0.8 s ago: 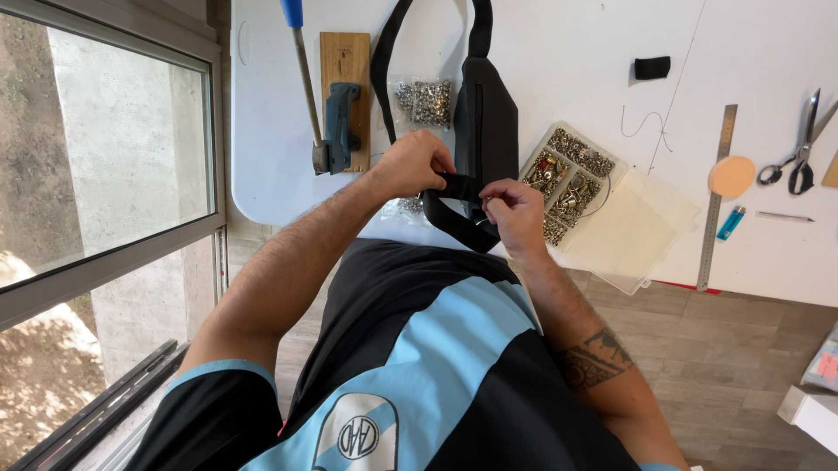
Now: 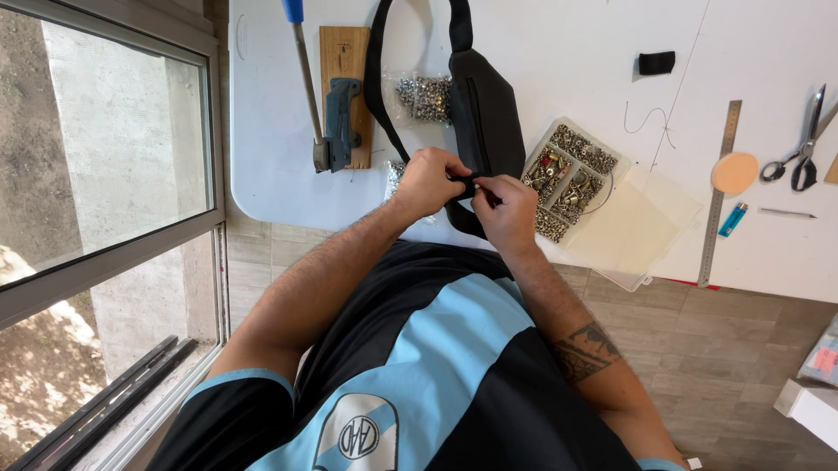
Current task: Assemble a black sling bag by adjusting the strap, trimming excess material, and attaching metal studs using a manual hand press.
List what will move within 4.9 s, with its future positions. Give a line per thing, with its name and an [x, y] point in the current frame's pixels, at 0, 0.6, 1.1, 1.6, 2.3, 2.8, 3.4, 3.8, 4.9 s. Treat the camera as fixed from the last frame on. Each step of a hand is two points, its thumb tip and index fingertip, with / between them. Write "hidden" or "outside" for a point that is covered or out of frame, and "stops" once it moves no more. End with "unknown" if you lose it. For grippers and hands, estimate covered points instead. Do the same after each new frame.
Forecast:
black sling bag: [484, 120] [486, 117] [488, 116] [485, 115] [485, 112] [483, 111] [503, 115] [506, 125] [499, 151]
left hand: [462, 185]/[467, 172] [469, 177]/[473, 164] [471, 174]/[476, 157] [470, 171]/[475, 156] [476, 177]/[482, 165] [470, 188]/[478, 182] [486, 223]/[485, 229] [489, 225]/[484, 235] [456, 264]/[496, 253]
right hand: [482, 189]/[473, 180] [475, 180]/[476, 175] [493, 176]/[499, 173] [492, 174]/[490, 174] [485, 174]/[488, 161] [480, 186]/[482, 178] [487, 226]/[501, 220] [491, 230]/[498, 223] [484, 248]/[490, 228]

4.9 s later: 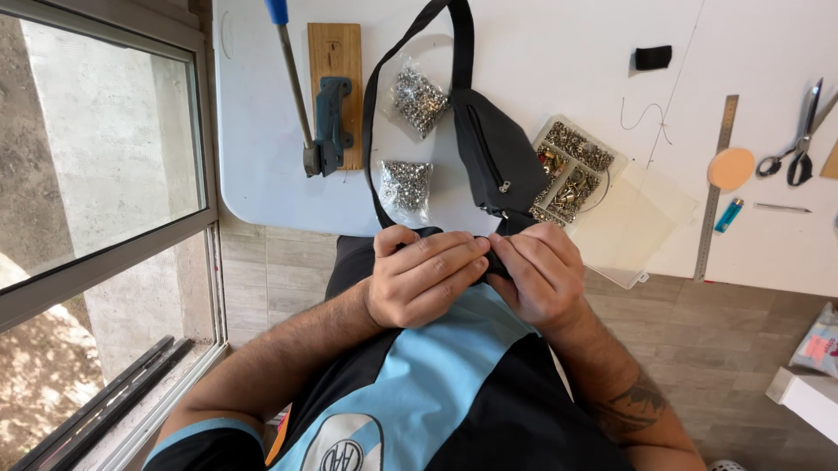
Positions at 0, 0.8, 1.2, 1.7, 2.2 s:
black sling bag: [498, 157] [504, 184] [508, 183] [497, 197] [499, 194]
left hand: [454, 279]/[495, 264] [461, 286]/[491, 297] [460, 284]/[492, 290] [466, 294]/[491, 307] [468, 279]/[472, 294]
right hand: [482, 256]/[488, 236] [489, 271]/[498, 250] [499, 258]/[496, 262] [486, 283]/[494, 265] [482, 273]/[485, 260]

